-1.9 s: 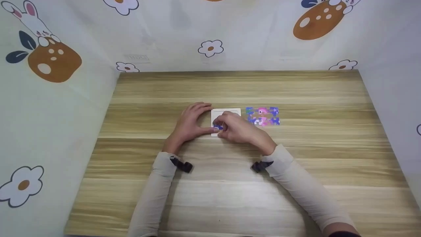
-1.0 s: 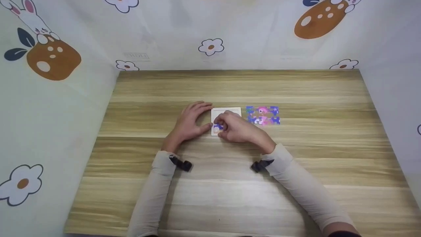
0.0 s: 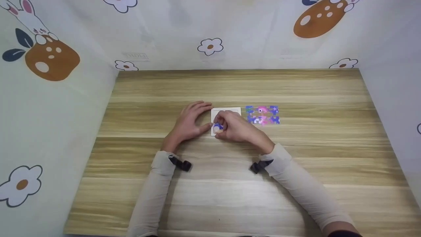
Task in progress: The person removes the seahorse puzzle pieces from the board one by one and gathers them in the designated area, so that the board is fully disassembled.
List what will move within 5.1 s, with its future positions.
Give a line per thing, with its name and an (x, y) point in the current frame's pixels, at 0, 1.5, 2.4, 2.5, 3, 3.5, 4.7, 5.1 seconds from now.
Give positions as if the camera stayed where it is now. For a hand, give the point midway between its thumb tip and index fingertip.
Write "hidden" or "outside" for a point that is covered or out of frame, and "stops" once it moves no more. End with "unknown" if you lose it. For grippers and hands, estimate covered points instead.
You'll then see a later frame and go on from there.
blue and beige puzzle piece: (218, 128) (219, 129) (243, 128) (247, 128) (252, 131) (252, 132) (251, 128) hidden
right hand: (213, 132) (213, 133) (239, 131) (242, 131) (248, 136) (249, 135) (245, 131) (235, 130)

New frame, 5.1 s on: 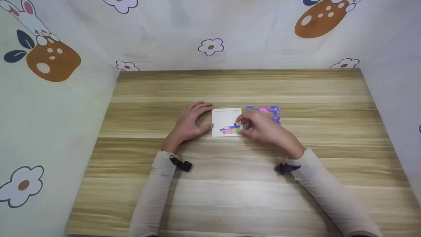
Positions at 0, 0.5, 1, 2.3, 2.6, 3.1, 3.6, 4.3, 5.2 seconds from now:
pink and blue puzzle piece: (228, 130) (228, 130) (227, 130) (228, 130) (228, 129) (228, 128) (228, 126) (243, 123) (262, 126)
right hand: (236, 130) (226, 132) (224, 133) (224, 133) (223, 133) (222, 130) (222, 130) (238, 126) (258, 131)

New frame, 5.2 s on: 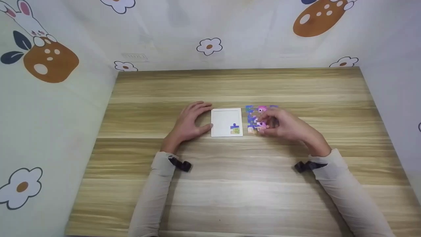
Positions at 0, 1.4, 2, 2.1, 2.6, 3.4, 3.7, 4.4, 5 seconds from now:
right hand: (257, 130) (258, 133) (256, 133) (254, 133) (239, 132) (231, 133) (230, 133) (229, 134) (231, 131)

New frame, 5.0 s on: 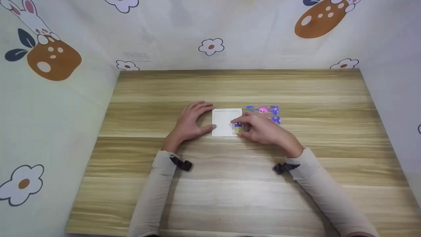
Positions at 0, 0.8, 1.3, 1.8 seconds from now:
blue and yellow-green puzzle piece: (237, 128) (253, 130) (263, 129) (275, 129)
right hand: (232, 131) (249, 133) (258, 130) (270, 132)

